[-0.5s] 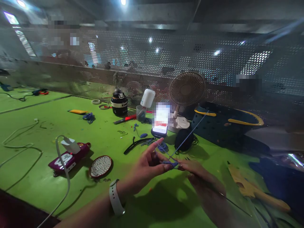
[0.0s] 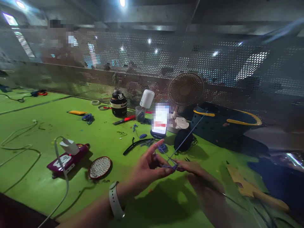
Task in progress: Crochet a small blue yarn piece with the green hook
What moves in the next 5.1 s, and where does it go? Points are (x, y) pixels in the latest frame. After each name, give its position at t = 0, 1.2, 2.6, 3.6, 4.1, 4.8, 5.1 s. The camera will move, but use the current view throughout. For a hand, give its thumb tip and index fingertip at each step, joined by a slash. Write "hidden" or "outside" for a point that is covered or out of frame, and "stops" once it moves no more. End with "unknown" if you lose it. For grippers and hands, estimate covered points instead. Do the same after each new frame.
green-handled crochet hook: (204, 181) (209, 173) (196, 197) (199, 166) (200, 173) (207, 178) (205, 183)
small blue crocheted yarn piece: (170, 167) (175, 168) (171, 167) (173, 170) (169, 166) (166, 162) (166, 161)
left hand: (173, 170)/(162, 141) (172, 169)/(169, 146) (174, 169)/(167, 147) (173, 173)/(170, 148) (174, 171)/(170, 149) (171, 163)/(165, 144) (171, 163)/(164, 143)
right hand: (186, 174)/(181, 167) (190, 168)/(184, 166) (174, 175)/(168, 174) (191, 160)/(185, 161) (184, 167)/(179, 165) (189, 169)/(181, 165) (186, 171)/(178, 168)

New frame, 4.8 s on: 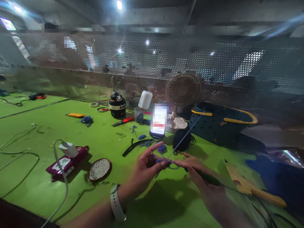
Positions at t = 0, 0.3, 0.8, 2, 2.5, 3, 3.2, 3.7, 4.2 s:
green-handled crochet hook: (204, 176) (202, 181) (205, 178) (202, 182) (203, 181) (203, 188) (210, 180) (193, 174) (207, 181)
small blue crocheted yarn piece: (164, 161) (164, 161) (165, 161) (168, 164) (167, 162) (167, 162) (167, 163) (171, 171) (164, 159)
left hand: (169, 162)/(164, 144) (169, 162)/(162, 143) (163, 156)/(165, 146) (171, 169)/(155, 140) (168, 164)/(152, 138) (168, 162)/(148, 137) (169, 164)/(147, 137) (176, 182)/(156, 142) (165, 158)/(143, 137)
right hand: (187, 168)/(179, 164) (183, 170)/(176, 167) (187, 169)/(179, 164) (183, 174)/(176, 168) (185, 175)/(178, 168) (182, 180)/(173, 173) (191, 169)/(182, 165) (174, 168)/(172, 165) (195, 170)/(179, 161)

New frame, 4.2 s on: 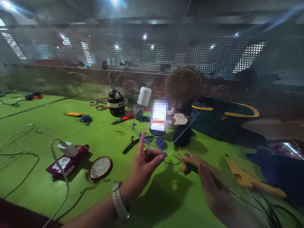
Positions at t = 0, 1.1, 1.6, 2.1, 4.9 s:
green-handled crochet hook: (209, 177) (205, 178) (205, 178) (200, 184) (198, 179)
small blue crocheted yarn piece: (165, 156) (167, 158) (167, 158) (169, 160) (172, 164)
left hand: (165, 155)/(143, 134) (167, 157)/(144, 134) (168, 157)/(146, 134) (169, 158)/(146, 135) (175, 170)/(145, 137)
right hand: (196, 166)/(180, 157) (188, 168)/(177, 161) (188, 168)/(177, 160) (183, 174)/(174, 166) (181, 177)/(173, 159)

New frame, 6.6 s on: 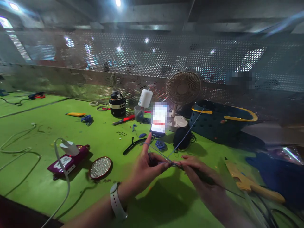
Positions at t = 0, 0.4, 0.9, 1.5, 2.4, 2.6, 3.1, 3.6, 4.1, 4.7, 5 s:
green-handled crochet hook: (203, 176) (197, 186) (206, 173) (211, 171) (197, 191) (196, 193) (205, 183) (201, 187) (202, 185) (194, 190) (193, 195)
small blue crocheted yarn piece: (172, 164) (173, 167) (173, 165) (171, 167) (171, 164) (171, 167) (169, 164) (165, 167) (169, 168) (170, 164) (170, 169)
left hand: (171, 164)/(149, 137) (174, 171)/(152, 136) (172, 168)/(160, 138) (171, 169)/(165, 140) (172, 168)/(161, 141) (171, 172)/(160, 143) (171, 167)/(149, 131) (174, 174)/(164, 141) (174, 174)/(168, 147) (171, 165)/(154, 138) (169, 170)/(161, 144)
right hand: (183, 168)/(180, 166) (179, 174)/(175, 164) (192, 170)/(186, 163) (193, 161)/(183, 162) (177, 179)/(170, 170) (180, 184)/(174, 172) (182, 173)/(177, 166) (181, 179)/(175, 171) (182, 177)/(176, 171) (178, 181)/(171, 173) (178, 194)/(176, 178)

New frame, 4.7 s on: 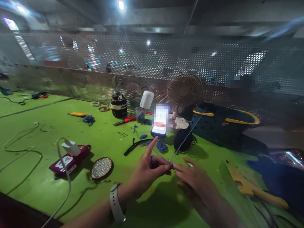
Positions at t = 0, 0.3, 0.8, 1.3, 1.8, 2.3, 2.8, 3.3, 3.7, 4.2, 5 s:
green-handled crochet hook: (196, 193) (195, 198) (205, 192) (212, 183) (205, 175) (202, 184) (200, 185) (199, 182) (201, 182) (196, 196) (213, 180)
small blue crocheted yarn piece: (171, 166) (172, 171) (167, 171) (169, 172) (170, 171) (172, 168) (172, 168) (172, 167) (173, 166) (174, 169) (169, 169)
left hand: (173, 167)/(155, 140) (170, 172)/(162, 146) (165, 174)/(161, 145) (164, 175)/(164, 146) (169, 174)/(164, 143) (174, 172)/(162, 140) (174, 173)/(150, 139) (173, 172)/(151, 140) (172, 167)/(151, 138) (172, 172)/(156, 146) (165, 171)/(165, 147)
right hand: (179, 184)/(172, 175) (179, 196)/(178, 180) (190, 203)/(177, 182) (195, 181)/(184, 175) (192, 167)/(183, 168) (186, 179)/(179, 168) (179, 179)/(177, 170) (182, 178)/(178, 170) (181, 175)/(179, 168) (179, 185)/(176, 173) (195, 179)/(191, 173)

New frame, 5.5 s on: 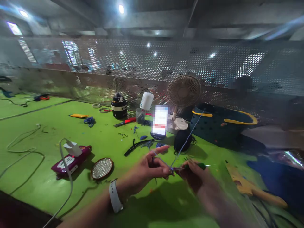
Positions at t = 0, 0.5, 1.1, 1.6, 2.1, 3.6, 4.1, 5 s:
green-handled crochet hook: (196, 166) (200, 187) (206, 180) (206, 174) (205, 175) (206, 165) (207, 167) (208, 169)
left hand: (171, 172)/(166, 145) (175, 175)/(153, 141) (174, 173)/(165, 147) (173, 169)/(169, 150) (173, 169)/(165, 145) (173, 173)/(169, 169) (173, 173)/(171, 151) (172, 173)/(169, 166)
right hand: (189, 162)/(186, 166) (177, 178)/(172, 174) (186, 171)/(181, 166) (189, 167)/(187, 161) (186, 169)/(182, 165) (189, 159)/(183, 159) (190, 158)/(184, 156) (191, 162)/(183, 160)

